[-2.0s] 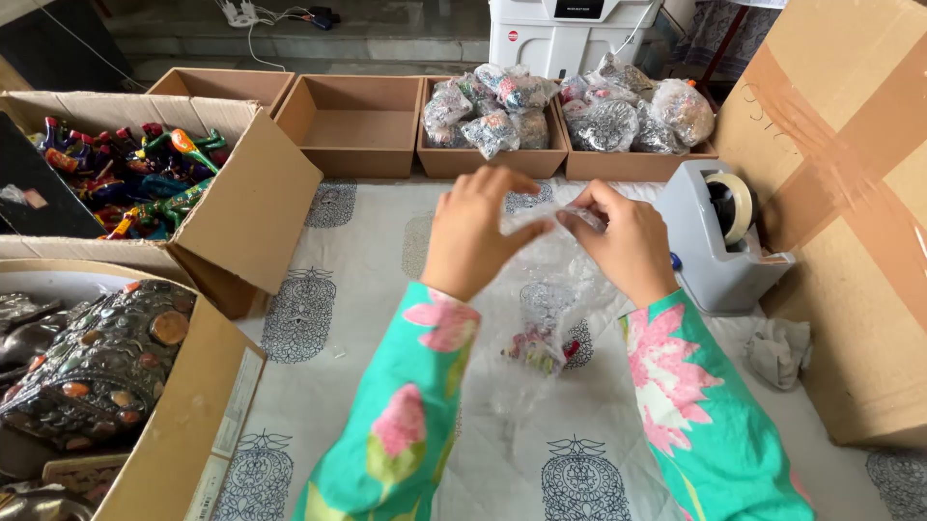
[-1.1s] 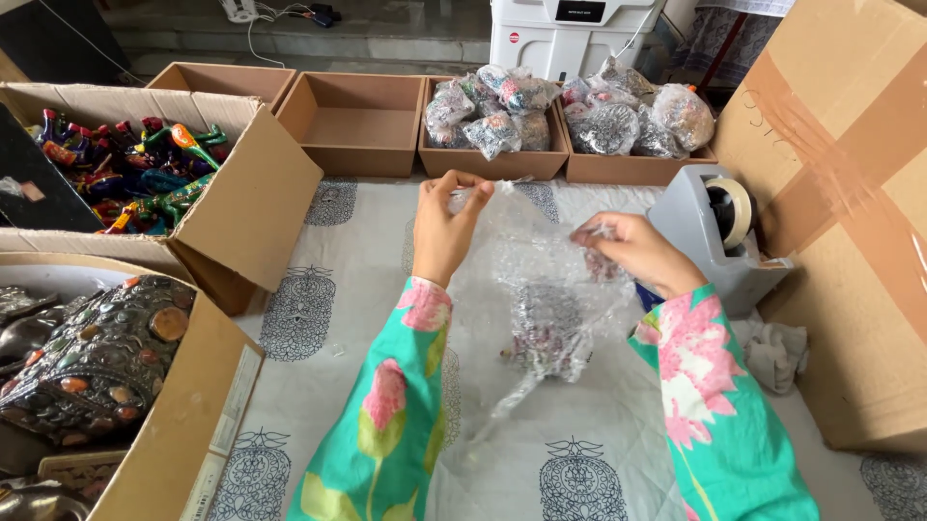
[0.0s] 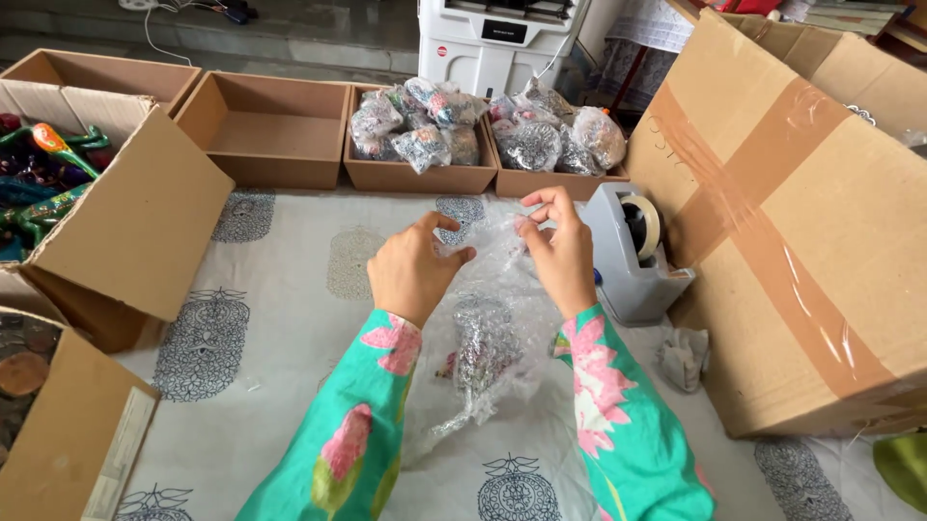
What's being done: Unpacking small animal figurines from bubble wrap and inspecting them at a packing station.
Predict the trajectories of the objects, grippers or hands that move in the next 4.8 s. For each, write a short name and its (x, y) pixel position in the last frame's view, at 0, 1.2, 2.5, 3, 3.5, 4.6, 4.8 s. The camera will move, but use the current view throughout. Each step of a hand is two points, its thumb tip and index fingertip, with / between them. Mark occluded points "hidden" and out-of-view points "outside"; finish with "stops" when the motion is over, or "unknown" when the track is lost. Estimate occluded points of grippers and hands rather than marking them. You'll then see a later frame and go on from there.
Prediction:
clear bubble wrap sheet: (490, 326) (473, 331) (473, 344) (469, 347) (473, 352) (498, 325) (496, 317)
left hand: (475, 255)/(449, 228) (436, 218)/(445, 217) (448, 249)/(444, 245) (449, 242)/(461, 233) (464, 234)/(455, 233) (434, 179)/(444, 194) (428, 184)/(431, 199)
right hand: (521, 220)/(530, 206) (498, 238)/(499, 236) (474, 253)/(475, 248) (496, 267)/(515, 250) (492, 243)/(491, 234) (546, 205)/(545, 185) (567, 200)/(565, 184)

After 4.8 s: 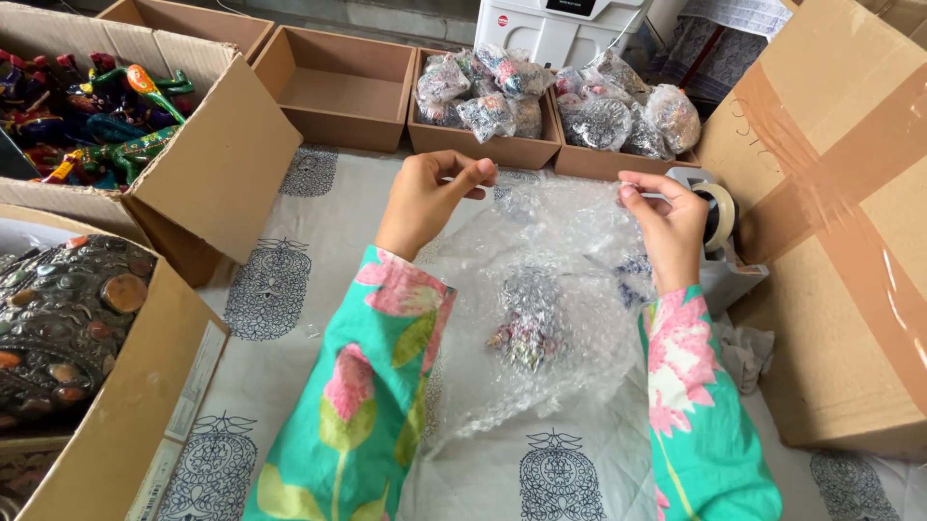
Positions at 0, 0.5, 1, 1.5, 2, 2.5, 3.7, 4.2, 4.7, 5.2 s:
clear bubble wrap sheet: (539, 304) (536, 321) (523, 321) (519, 318) (520, 338) (513, 331) (511, 340) (518, 350) (519, 357) (522, 357)
left hand: (487, 162)/(487, 178) (496, 166)/(492, 182) (503, 160)/(464, 124) (509, 189)/(514, 193) (515, 198)/(520, 203) (510, 201)/(517, 203) (447, 172)/(442, 177) (469, 189)/(440, 188) (492, 193)/(483, 212) (449, 157)/(433, 203)
right hand: (625, 191)/(625, 175) (603, 190)/(606, 151) (547, 229)/(555, 206) (545, 215)/(556, 196) (520, 234)/(544, 239) (534, 222)/(556, 219) (528, 255)/(542, 251) (528, 260)/(539, 255) stops

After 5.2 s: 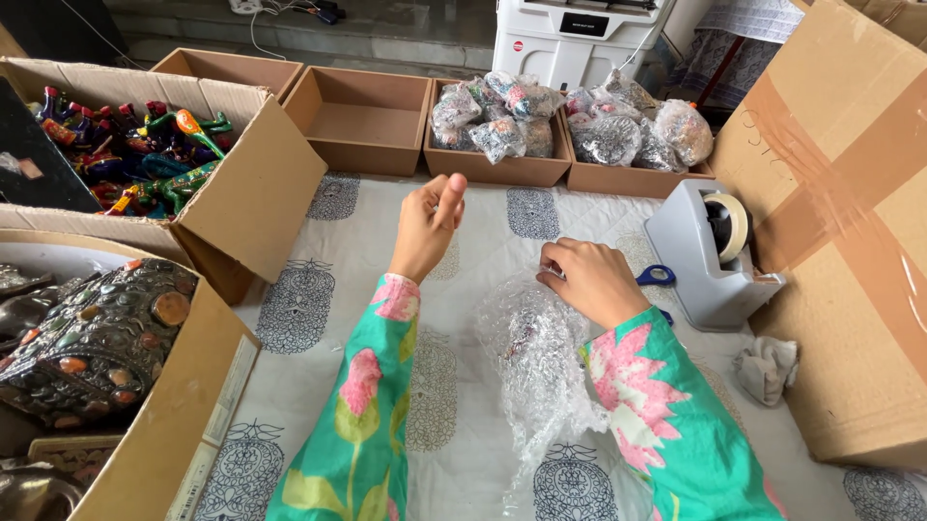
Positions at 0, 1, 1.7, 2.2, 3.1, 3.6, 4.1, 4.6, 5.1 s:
clear bubble wrap sheet: (537, 369) (535, 372) (532, 364) (534, 368) (545, 311) (543, 272) (548, 333) (539, 373) (505, 360)
left hand: (462, 176)/(448, 220) (476, 197)/(453, 207) (475, 202)/(451, 149) (383, 191)/(395, 139) (562, 282)/(550, 214) (499, 240)/(499, 187) (506, 193)/(493, 180) (541, 226)/(538, 216) (520, 227)/(516, 224)
right hand: (543, 275)/(552, 271) (540, 278)/(550, 274) (542, 280)/(553, 274) (542, 279)/(553, 272) (577, 217)/(574, 217) (574, 237)/(578, 210) (595, 236)/(585, 227) (573, 246)/(567, 243) (562, 240)/(555, 232)

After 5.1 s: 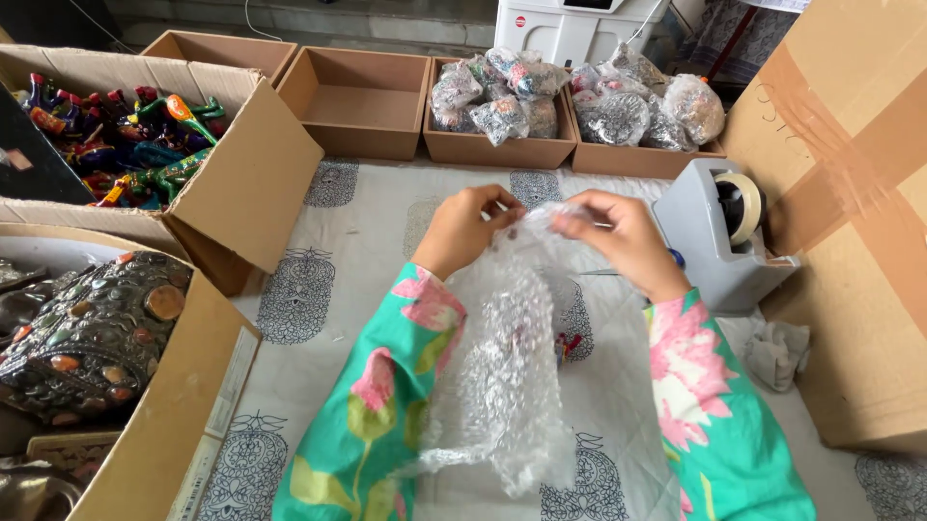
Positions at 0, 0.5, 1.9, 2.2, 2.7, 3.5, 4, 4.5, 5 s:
clear bubble wrap sheet: (507, 347) (550, 356) (533, 364) (534, 387) (528, 387) (521, 380) (514, 367) (516, 374) (501, 368)
left hand: (520, 212)/(515, 209) (526, 244)/(532, 211) (546, 207)/(540, 197) (556, 218)/(552, 209) (517, 202)/(504, 199) (486, 197)/(490, 212) (451, 191)/(451, 200) (500, 188)/(494, 192) (462, 175)/(468, 181)
right hand: (563, 224)/(556, 216) (594, 201)/(594, 186) (563, 227)/(564, 224) (551, 237)/(550, 227) (537, 249)/(545, 244) (537, 232)/(535, 225) (526, 235)/(531, 231) (527, 254)/(526, 230) (528, 263)/(524, 264)

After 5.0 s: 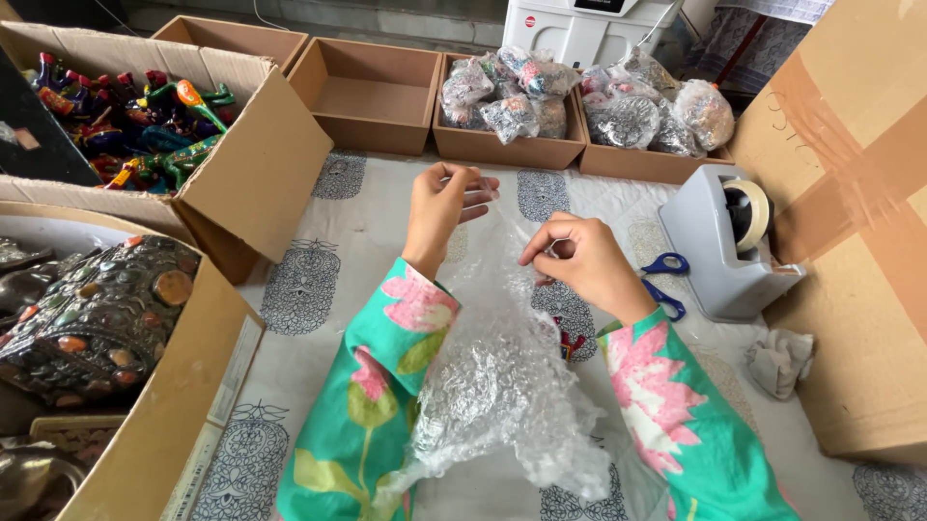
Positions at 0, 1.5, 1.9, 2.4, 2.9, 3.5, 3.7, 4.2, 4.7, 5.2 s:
clear bubble wrap sheet: (503, 365) (523, 372) (486, 330) (475, 326) (477, 335) (516, 317) (544, 331) (550, 318) (532, 326) (523, 327)
left hand: (470, 170)/(475, 176) (495, 181)/(500, 189) (380, 176)/(374, 180) (330, 214)/(330, 212) (475, 208)/(475, 197) (508, 229)/(504, 213) (496, 219)/(496, 207) (510, 226)/(498, 199) (490, 191)/(464, 196) (512, 192)/(505, 185)
right hand: (534, 260)/(529, 262) (546, 246)/(536, 233) (560, 212)/(572, 210) (555, 209)/(569, 210) (558, 212)/(567, 212) (575, 220)/(572, 192) (606, 201)/(598, 182) (640, 187)/(639, 159) (604, 197)/(598, 198) (559, 243)/(566, 208)

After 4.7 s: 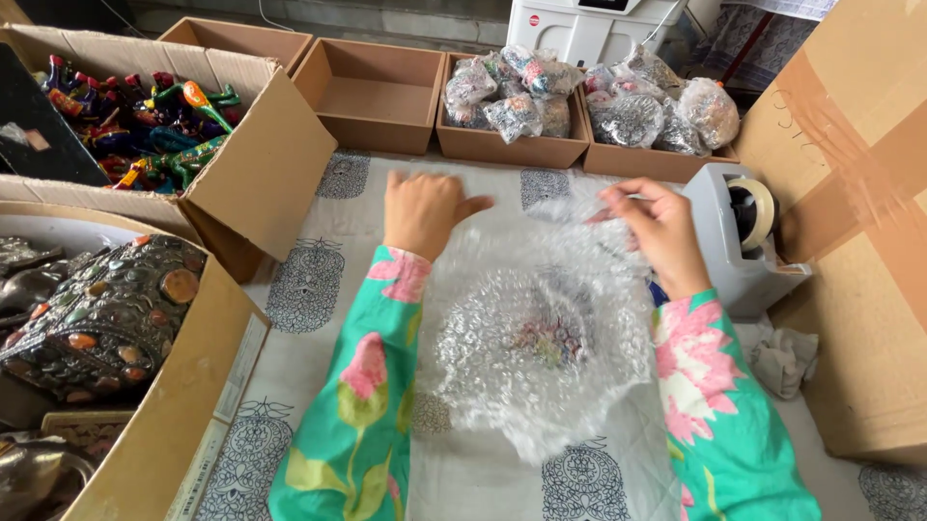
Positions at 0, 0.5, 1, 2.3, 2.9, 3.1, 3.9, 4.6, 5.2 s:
clear bubble wrap sheet: (539, 326) (530, 326) (522, 302) (536, 339) (542, 334) (541, 334) (562, 331) (550, 247) (565, 285)
left hand: (496, 190)/(470, 196) (518, 191)/(511, 185) (487, 163)/(481, 167) (550, 227)/(545, 199) (523, 190)/(516, 192) (507, 170)/(495, 173) (597, 248)/(561, 189) (478, 162)/(482, 139) (459, 215)/(449, 216)
right hand: (611, 197)/(604, 198) (565, 242)/(572, 207) (575, 244)/(584, 212) (563, 232)/(579, 206) (566, 239)/(571, 202) (572, 247)/(573, 216) (588, 214)/(576, 179) (617, 211)/(622, 177) (635, 197)/(630, 188)

